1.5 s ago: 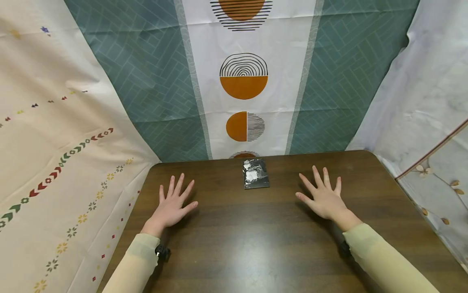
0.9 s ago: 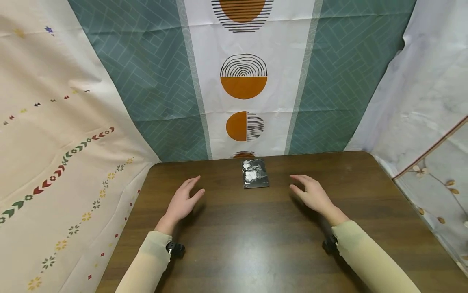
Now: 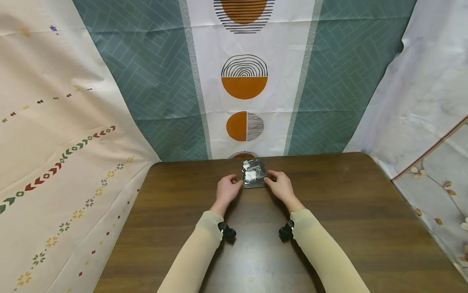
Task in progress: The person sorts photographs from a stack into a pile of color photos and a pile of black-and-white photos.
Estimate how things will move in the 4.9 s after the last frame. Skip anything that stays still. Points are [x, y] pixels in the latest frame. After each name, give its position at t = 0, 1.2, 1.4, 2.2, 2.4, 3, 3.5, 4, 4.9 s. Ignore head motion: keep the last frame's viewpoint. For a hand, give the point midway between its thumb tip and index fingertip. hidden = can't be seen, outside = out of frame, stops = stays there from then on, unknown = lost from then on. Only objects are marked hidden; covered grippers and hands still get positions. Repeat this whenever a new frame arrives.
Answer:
dark high-contrast black-and-white photo: [254, 173] [254, 172] [254, 172] [254, 170] [255, 170] [255, 171] [250, 176] [233, 189] [202, 207]
left hand: [237, 179] [243, 178] [243, 177] [243, 175] [243, 176] [243, 176] [238, 181] [219, 194] [188, 214]
right hand: [265, 175] [264, 176] [264, 176] [263, 175] [263, 175] [263, 175] [259, 181] [241, 194] [210, 212]

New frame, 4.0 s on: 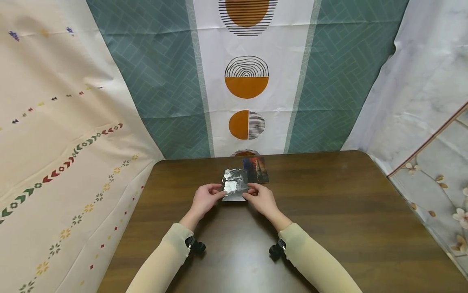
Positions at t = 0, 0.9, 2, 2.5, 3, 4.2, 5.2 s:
dark high-contrast black-and-white photo: [235, 185] [206, 202] stops
left hand: [222, 190] [192, 209] [192, 207] [192, 207] [192, 205] [230, 185] [243, 174]
right hand: [243, 190] [214, 207] [213, 209] [213, 209] [213, 207] [251, 182] [265, 171]

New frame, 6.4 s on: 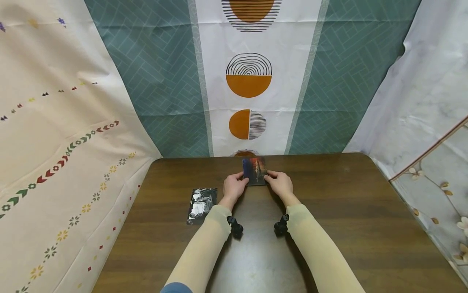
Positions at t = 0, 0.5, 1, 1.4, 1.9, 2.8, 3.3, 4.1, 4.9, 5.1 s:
red and blue sunset color photo: [254, 171] [255, 170] [257, 175] [266, 184] [285, 194] [313, 207] stops
left hand: [244, 175] [244, 174] [247, 180] [254, 189] [274, 199] [299, 213] [299, 213] [300, 214] [295, 211] [288, 207]
right hand: [264, 173] [265, 172] [268, 179] [276, 188] [296, 199] [323, 211] [323, 211] [324, 212] [321, 205] [315, 201]

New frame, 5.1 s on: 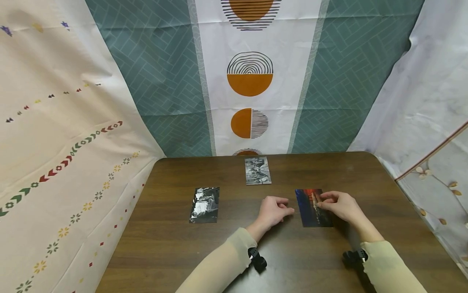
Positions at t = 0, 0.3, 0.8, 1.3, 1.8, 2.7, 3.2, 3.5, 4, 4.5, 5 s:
light gray black-and-white photo: [257, 171] [257, 171] [257, 171] [257, 171] [257, 171] [257, 171] [257, 170] [257, 170] [258, 168] [256, 171] [245, 177]
left hand: [290, 207] [277, 200] [256, 191] [246, 180] [244, 174] [246, 174] [247, 174] [247, 173] [247, 173] [244, 173] [233, 180]
right hand: [318, 202] [308, 196] [285, 191] [269, 177] [266, 170] [266, 171] [266, 171] [266, 170] [267, 169] [265, 172] [255, 179]

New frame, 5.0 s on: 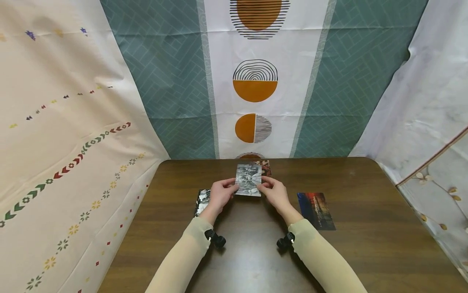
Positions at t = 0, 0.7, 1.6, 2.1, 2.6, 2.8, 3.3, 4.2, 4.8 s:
light gray black-and-white photo: [248, 180] [231, 190] [209, 201] [208, 205] stops
left hand: [236, 183] [218, 193] [196, 205] [195, 209] [194, 209] [194, 210] [194, 209] [202, 200] [229, 194]
right hand: [258, 182] [240, 191] [217, 202] [215, 206] [215, 208] [215, 209] [215, 208] [225, 199] [250, 193]

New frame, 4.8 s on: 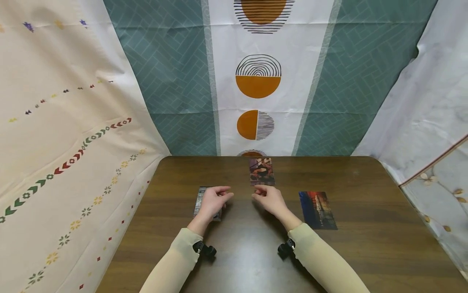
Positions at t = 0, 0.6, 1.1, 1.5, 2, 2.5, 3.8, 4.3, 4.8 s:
warm reddish-purple color photo: [261, 172] [261, 172] [261, 172] [261, 172] [261, 172] [262, 171] [262, 170] [262, 169] [273, 179]
left hand: [230, 192] [247, 185] [248, 178] [249, 177] [250, 177] [251, 176] [249, 176] [249, 176] [261, 188]
right hand: [251, 191] [271, 183] [272, 174] [271, 173] [270, 172] [272, 172] [272, 174] [272, 173] [285, 184]

